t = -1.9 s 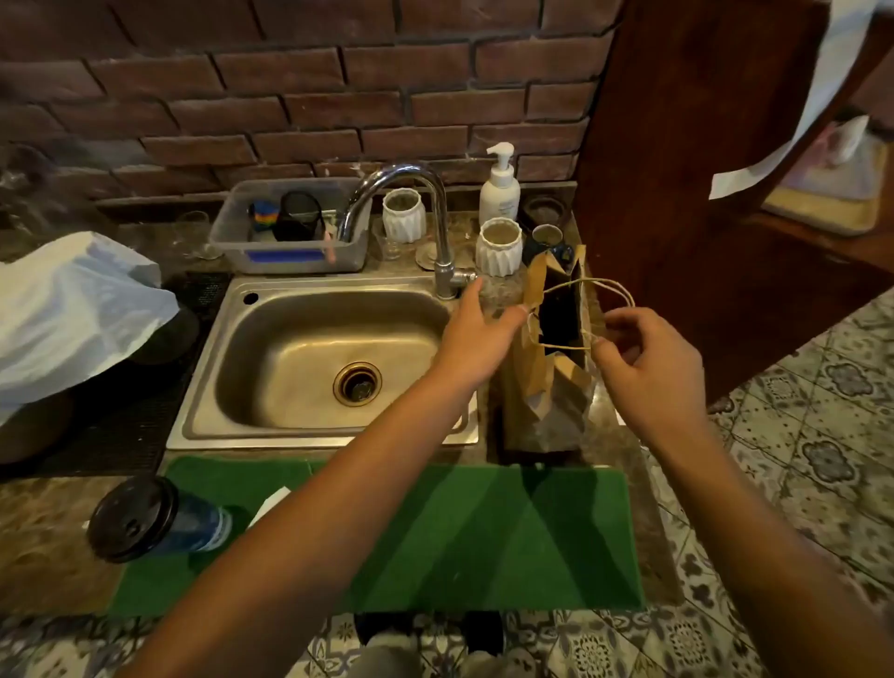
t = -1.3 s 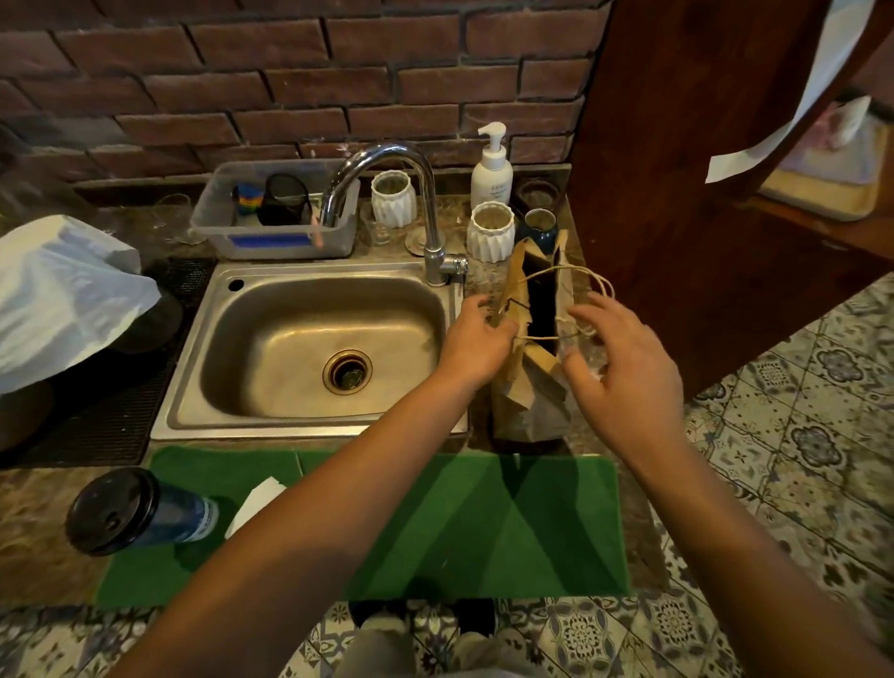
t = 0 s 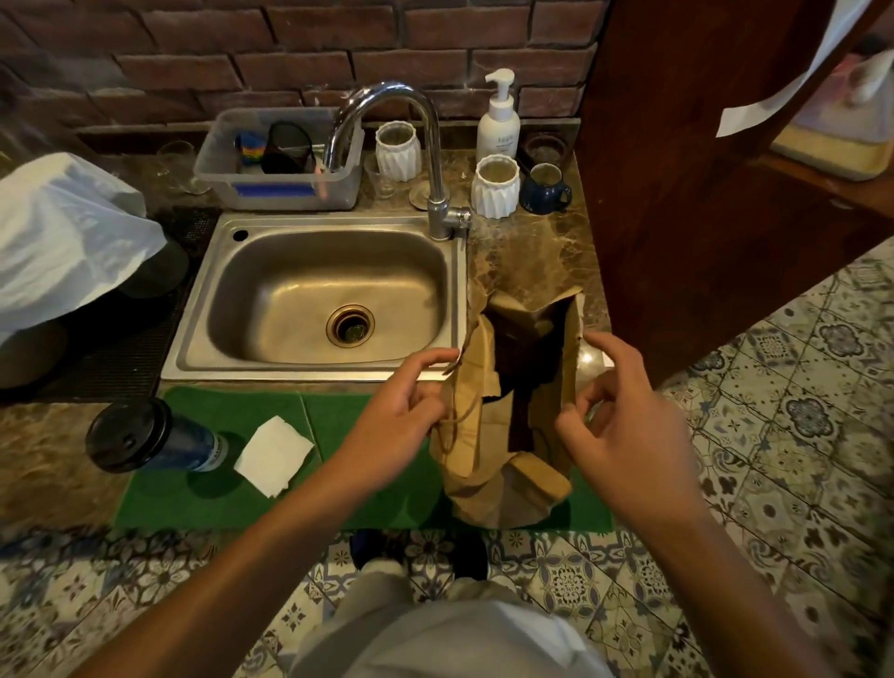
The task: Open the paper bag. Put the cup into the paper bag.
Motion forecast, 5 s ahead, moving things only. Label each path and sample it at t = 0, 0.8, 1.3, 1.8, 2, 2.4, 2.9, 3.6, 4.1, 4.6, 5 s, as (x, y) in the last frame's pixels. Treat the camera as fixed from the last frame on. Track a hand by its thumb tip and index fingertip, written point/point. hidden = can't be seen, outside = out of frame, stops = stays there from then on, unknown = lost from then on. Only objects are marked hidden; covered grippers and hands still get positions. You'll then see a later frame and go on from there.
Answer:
brown paper bag: (510, 412) (506, 435) (506, 435) (506, 435) (506, 435) (506, 435) (506, 435) (506, 435) (506, 435) (506, 435) (491, 476)
blue cup with black lid: (151, 439) (151, 439) (151, 439) (151, 439) (151, 439) (158, 425) (145, 393) (263, 335) (463, 331) (607, 301) (586, 334)
left hand: (443, 394)/(464, 353) (400, 440)/(399, 397) (122, 415)/(111, 365) (47, 445)/outside (58, 460)/outside (142, 460)/(101, 394) (112, 437)/(92, 351) (196, 427)/(195, 254) (417, 398)/(375, 201) (494, 425)/(421, 323) (460, 428)/(442, 348)
right hand: (563, 407)/(590, 329) (513, 378)/(527, 330) (197, 369)/(218, 284) (23, 430)/(65, 318) (55, 458)/(92, 349) (108, 453)/(151, 379) (99, 428)/(149, 350) (205, 415)/(271, 264) (437, 403)/(490, 251) (649, 326)/(687, 234) (628, 356)/(654, 269)

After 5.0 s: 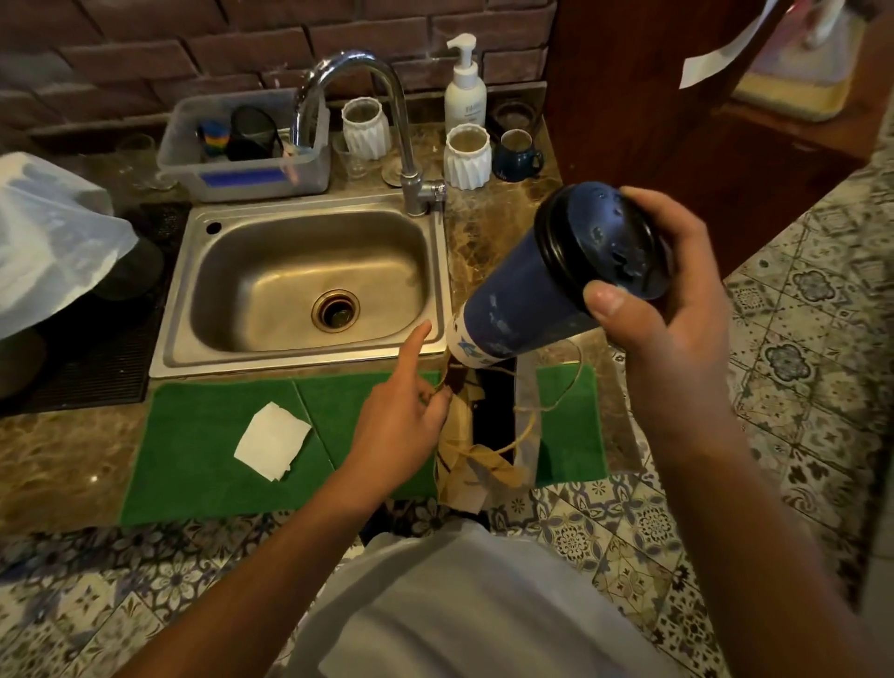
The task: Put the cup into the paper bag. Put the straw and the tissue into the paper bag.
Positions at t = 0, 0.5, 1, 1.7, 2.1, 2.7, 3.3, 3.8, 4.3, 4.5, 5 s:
brown paper bag: (486, 433) (474, 430) (477, 424) (486, 438) (463, 413) (462, 415) (442, 422) (449, 435) stops
blue cup with black lid: (562, 275) (566, 267) (578, 276) (506, 366) (484, 413) (449, 404) (439, 405) stops
left hand: (451, 388)/(427, 312) (444, 400)/(422, 356) (432, 397)/(415, 341) (409, 386)/(395, 323) (365, 364)/(348, 306) (366, 386)/(353, 328) (378, 386)/(361, 340) (269, 401)/(257, 369) (229, 435)/(185, 405) (251, 438)/(210, 407) (260, 437)/(251, 424)
right hand: (599, 284)/(620, 205) (598, 286)/(632, 197) (609, 297)/(646, 208) (491, 429)/(509, 276) (493, 461)/(447, 355) (467, 420)/(417, 357) (420, 357)/(428, 325) (244, 361)/(267, 314) (189, 375)/(215, 355) (243, 385)/(276, 369) (293, 409)/(308, 406)

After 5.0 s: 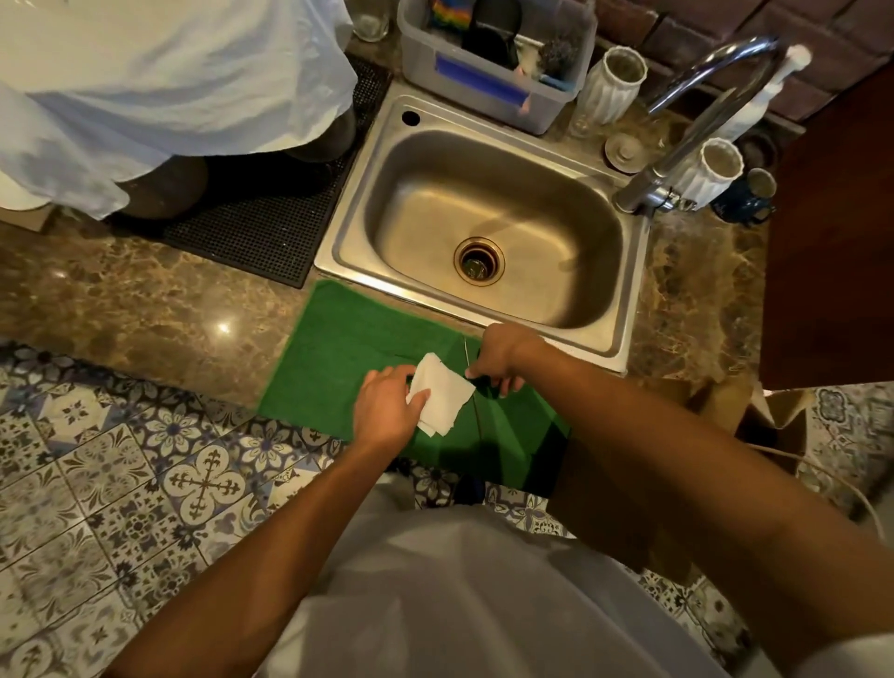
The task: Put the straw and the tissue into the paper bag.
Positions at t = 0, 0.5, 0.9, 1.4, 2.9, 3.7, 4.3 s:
brown paper bag: (664, 489) (664, 489) (664, 489) (664, 489) (734, 506) (781, 547) (781, 547)
white tissue: (440, 393) (417, 373) (438, 366) (613, 380) (738, 412) (760, 406) (875, 436)
thin wrapped straw: (474, 391) (485, 397) (539, 334) (732, 352) (870, 514) hidden hidden
left hand: (425, 386)/(409, 364) (410, 374)/(405, 374) (427, 351)/(435, 305) (587, 365)/(614, 345) (707, 433)/(712, 398) (703, 444)/(724, 379) (776, 475)/(853, 421)
right hand: (470, 374)/(489, 379) (481, 382)/(489, 382) (519, 288)/(528, 288) (719, 292)/(721, 235) (834, 464)/(834, 459) (809, 473)/(786, 444) (874, 402)/(812, 374)

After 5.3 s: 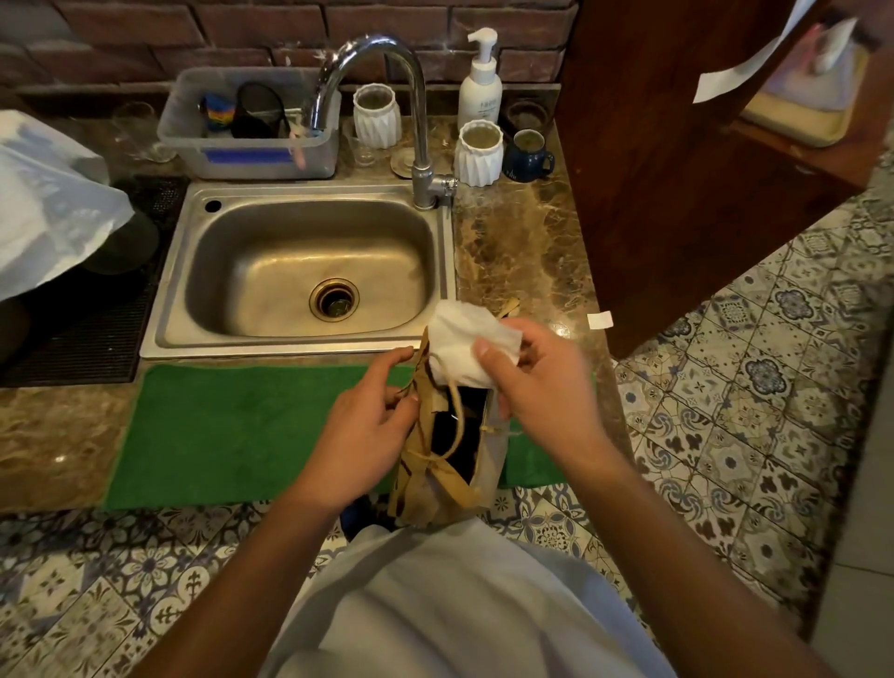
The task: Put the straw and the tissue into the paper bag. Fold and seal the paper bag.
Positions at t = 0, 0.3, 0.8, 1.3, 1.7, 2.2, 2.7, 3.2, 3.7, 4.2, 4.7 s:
brown paper bag: (450, 433) (452, 425) (451, 416) (459, 412) (457, 416) (453, 416) (455, 410) (437, 412) (430, 417) (437, 428) (450, 424)
white tissue: (469, 343) (455, 395) (444, 430) (460, 433) (440, 460) hidden hidden hidden hidden hidden hidden
left hand: (419, 390)/(418, 343) (399, 387)/(402, 343) (404, 379)/(399, 333) (398, 375)/(395, 325) (404, 376)/(397, 325) (413, 385)/(425, 358) (428, 396)/(448, 382) (399, 407)/(397, 436) (389, 389)/(380, 414) (417, 393)/(411, 396) (451, 378)/(438, 382)
right hand: (484, 347)/(481, 335) (465, 393)/(464, 389) (442, 445)/(446, 402) (462, 463)/(463, 416) (447, 456)/(438, 407) (479, 405)/(493, 425) (462, 425)/(455, 413) (442, 426)/(429, 404) (456, 361)/(457, 318) (442, 382)/(451, 381) (461, 383)/(469, 372)

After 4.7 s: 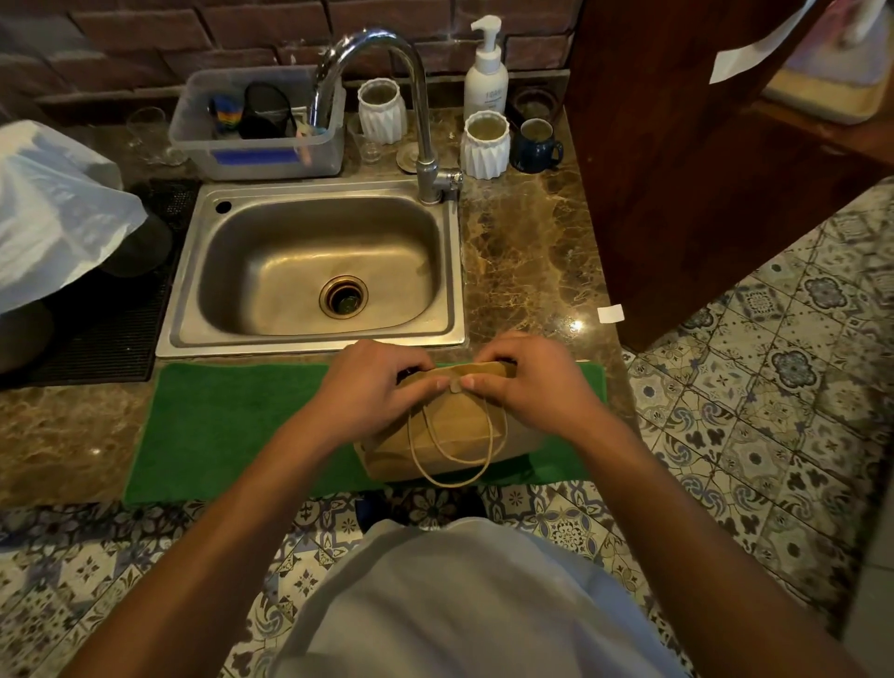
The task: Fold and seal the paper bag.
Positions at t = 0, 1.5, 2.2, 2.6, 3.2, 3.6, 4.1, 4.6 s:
brown paper bag: (450, 422) (472, 400) (473, 381) (484, 384) (478, 390) (476, 387) (473, 384) (466, 364)
small white sticker: (610, 315) (613, 311) (601, 258) (485, 365) (474, 380) (473, 370) (475, 371) (468, 371)
left hand: (449, 377)/(438, 380) (455, 359)/(436, 381) (461, 353)/(457, 376) (467, 386)/(462, 402) (457, 398)/(475, 412) (482, 381)/(483, 410) (460, 365)/(466, 413) (462, 372)/(463, 407)
right hand: (461, 380)/(469, 369) (613, 317)/(618, 319) (600, 260)/(597, 265) (481, 369)/(482, 380) (472, 387)/(476, 394) (473, 385)/(474, 395) (483, 372)/(505, 384) (434, 423)/(465, 360)

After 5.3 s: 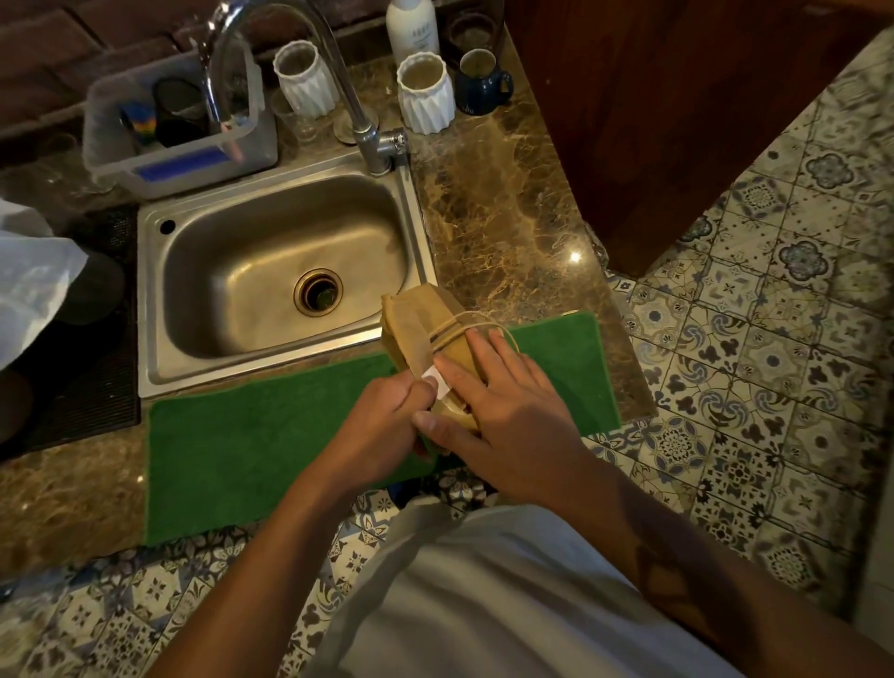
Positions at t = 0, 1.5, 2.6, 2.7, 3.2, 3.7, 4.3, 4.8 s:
brown paper bag: (439, 363) (437, 362) (438, 358) (438, 356) (425, 368) (420, 372) (402, 402) (351, 455)
small white sticker: (436, 382) (438, 377) (431, 388) (431, 385) (422, 385) (406, 368) (378, 378) (331, 431)
left hand: (432, 372)/(437, 410) (435, 374)/(447, 407) (422, 375)/(434, 412) (424, 373)/(436, 414) (428, 380)/(421, 413) (393, 366)/(408, 353) (368, 361)/(368, 374) (326, 421)/(327, 423)
right hand: (424, 411)/(438, 354) (447, 436)/(449, 391) (420, 420)/(436, 371) (422, 413)/(441, 365) (436, 410)/(438, 371) (438, 402)/(433, 355) (442, 358)/(445, 283) (391, 408)/(391, 311)

